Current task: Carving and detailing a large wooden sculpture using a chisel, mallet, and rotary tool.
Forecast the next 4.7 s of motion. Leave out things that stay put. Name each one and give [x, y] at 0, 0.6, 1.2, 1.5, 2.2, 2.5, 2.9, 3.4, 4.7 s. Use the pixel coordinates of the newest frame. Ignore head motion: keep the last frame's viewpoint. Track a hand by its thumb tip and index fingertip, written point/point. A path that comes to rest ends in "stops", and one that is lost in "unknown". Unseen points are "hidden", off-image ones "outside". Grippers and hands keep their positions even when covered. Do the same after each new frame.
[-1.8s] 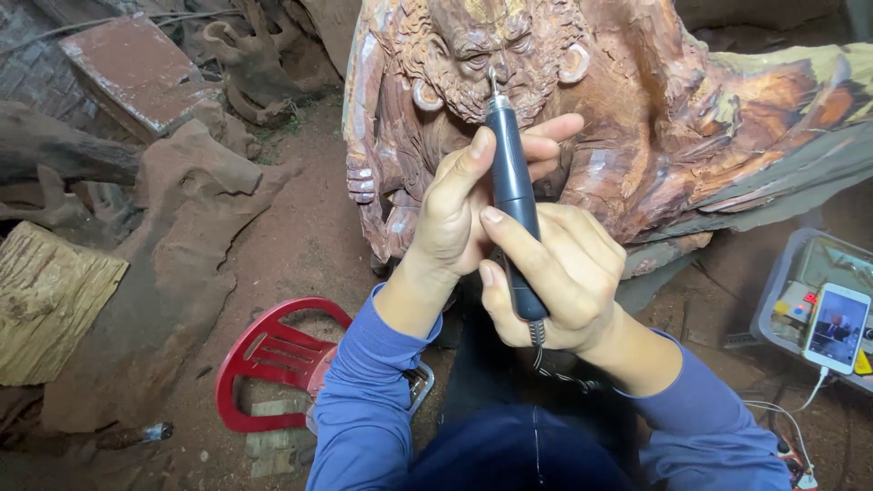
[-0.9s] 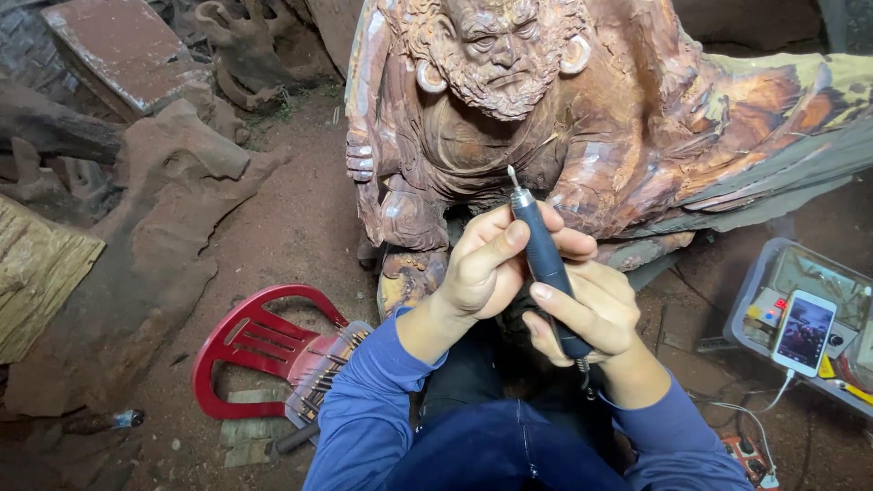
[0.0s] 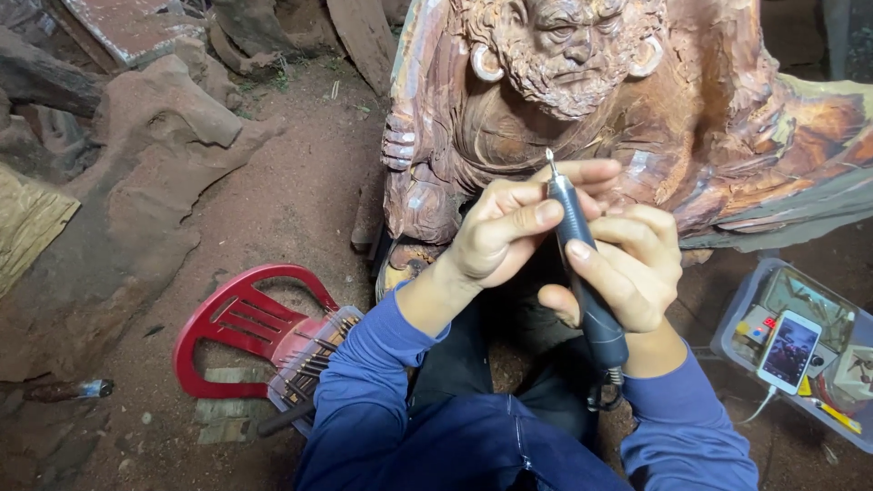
black rotary carving tool: [585, 266] [568, 228] [573, 230] [573, 233] [575, 232] [579, 233] [579, 233] [613, 251] [619, 237]
left hand: [552, 206]/[594, 205] [530, 146]/[581, 153] [542, 160]/[583, 170] [544, 165]/[584, 179] [549, 166]/[584, 177] [553, 166]/[591, 181] [555, 165]/[592, 182] [571, 179]/[605, 185] [584, 158]/[620, 150]
right hand: [540, 292]/[561, 245] [531, 247]/[530, 200] [537, 239]/[540, 202] [538, 232]/[542, 205] [541, 233]/[546, 203] [545, 233]/[549, 204] [546, 234]/[550, 204] [573, 263]/[579, 214] [587, 230]/[605, 178]

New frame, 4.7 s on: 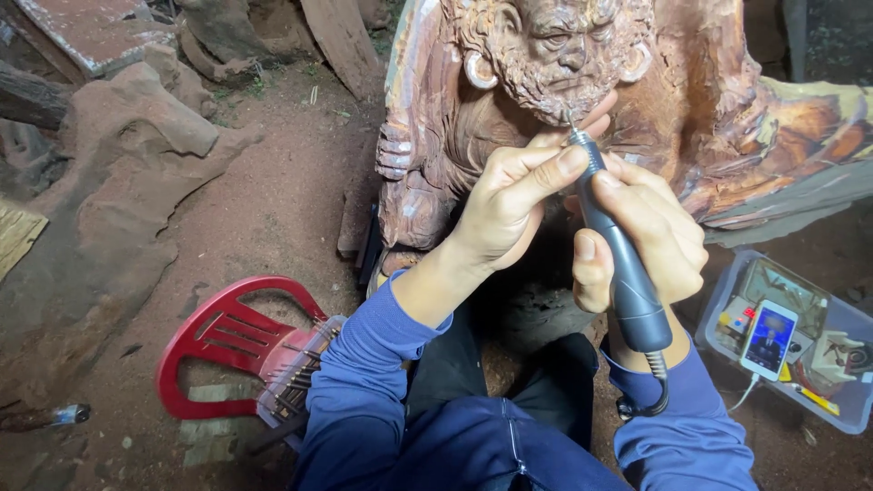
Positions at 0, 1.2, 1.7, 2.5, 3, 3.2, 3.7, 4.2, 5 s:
black rotary carving tool: [614, 239] [623, 245] [608, 251] [726, 239] [716, 237] [706, 248] [686, 256] [700, 231] [499, 268]
left hand: [577, 160]/[613, 152] [588, 150]/[623, 152] [592, 148]/[630, 162] [665, 150]/[698, 149] [666, 146]/[699, 153] [666, 162]/[694, 166] [662, 192]/[682, 184] [664, 160]/[687, 162] [494, 215]/[520, 214]
right hand: [582, 233]/[599, 180] [582, 226]/[601, 177] [572, 227]/[595, 184] [700, 236]/[696, 170] [680, 224]/[683, 168] [662, 249]/[679, 187] [649, 295]/[668, 244] [668, 256]/[670, 214] [512, 301]/[486, 275]

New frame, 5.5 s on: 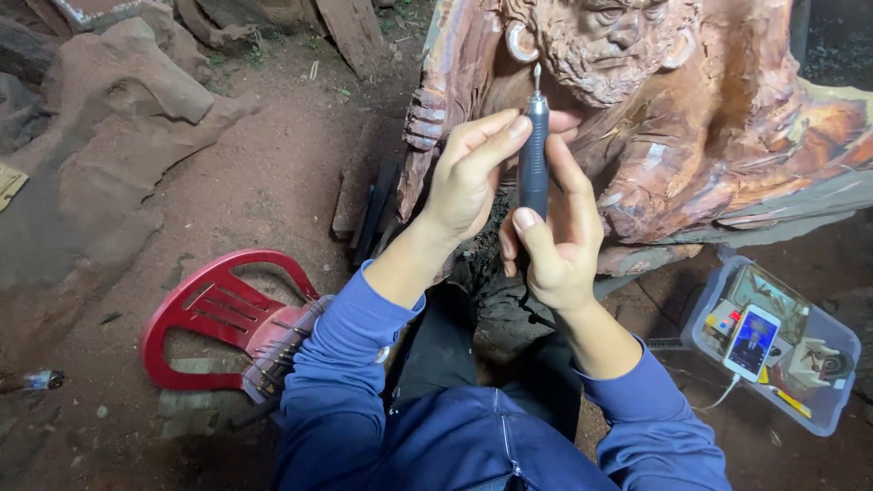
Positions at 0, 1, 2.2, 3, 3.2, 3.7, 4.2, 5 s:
black rotary carving tool: [533, 175] [519, 160] [532, 171] [533, 179] [537, 181] [539, 186] [543, 198] [555, 213]
left hand: [529, 117]/[561, 112] [516, 111]/[553, 108] [531, 115]/[561, 108] [529, 120]/[558, 113] [534, 123]/[561, 115] [541, 141]/[570, 131] [540, 139]/[569, 130] [556, 156]/[586, 149]
right hand: [528, 205]/[564, 133] [501, 196]/[540, 131] [520, 195]/[563, 129] [524, 202]/[562, 137] [528, 204]/[568, 138] [533, 217]/[565, 148] [529, 239]/[576, 146] [545, 247]/[588, 165]

